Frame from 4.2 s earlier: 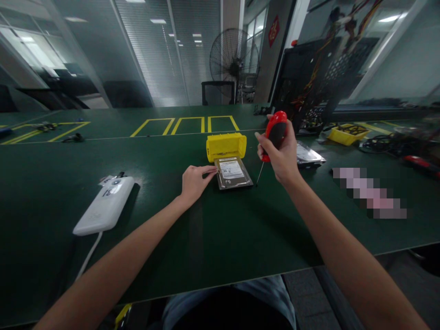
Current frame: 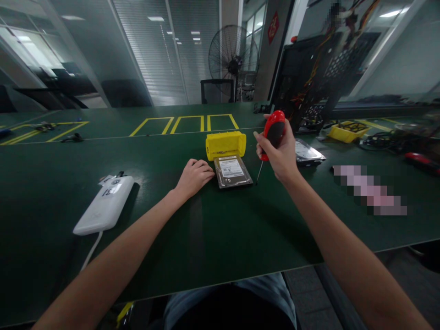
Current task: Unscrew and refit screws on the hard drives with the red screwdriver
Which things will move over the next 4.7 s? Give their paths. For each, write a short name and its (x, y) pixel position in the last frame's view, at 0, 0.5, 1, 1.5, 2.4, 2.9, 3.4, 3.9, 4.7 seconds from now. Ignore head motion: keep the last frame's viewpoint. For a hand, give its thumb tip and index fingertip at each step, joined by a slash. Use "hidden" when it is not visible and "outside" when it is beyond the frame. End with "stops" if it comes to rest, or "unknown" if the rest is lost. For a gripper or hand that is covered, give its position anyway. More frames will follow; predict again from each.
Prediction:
red and black screwdriver: (272, 139) (272, 140) (272, 139) (272, 140) (271, 140) (271, 139) (226, 111) (224, 120) (222, 121)
right hand: (258, 137)/(265, 118) (258, 137)/(266, 117) (257, 138)/(266, 118) (256, 138)/(264, 120) (256, 139)/(264, 120) (258, 137)/(265, 119) (215, 93)/(217, 89) (214, 103)/(214, 102) (210, 104)/(209, 108)

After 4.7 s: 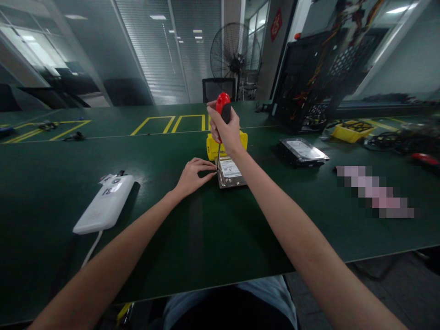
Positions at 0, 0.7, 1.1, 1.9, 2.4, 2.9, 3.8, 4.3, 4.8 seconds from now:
red and black screwdriver: (222, 120) (221, 120) (220, 121) (217, 121) (210, 121) stops
left hand: (215, 174)/(218, 170) (215, 174)/(217, 170) (215, 174)/(217, 169) (213, 165)/(216, 166) (216, 170)/(218, 169) stops
right hand: (210, 103)/(210, 107) (211, 102)/(207, 107) (210, 103)/(207, 108) (205, 106)/(204, 108) (198, 111)/(201, 108) (199, 110)/(204, 108) (205, 111)/(207, 103) (204, 112)/(204, 102) (201, 112)/(203, 101)

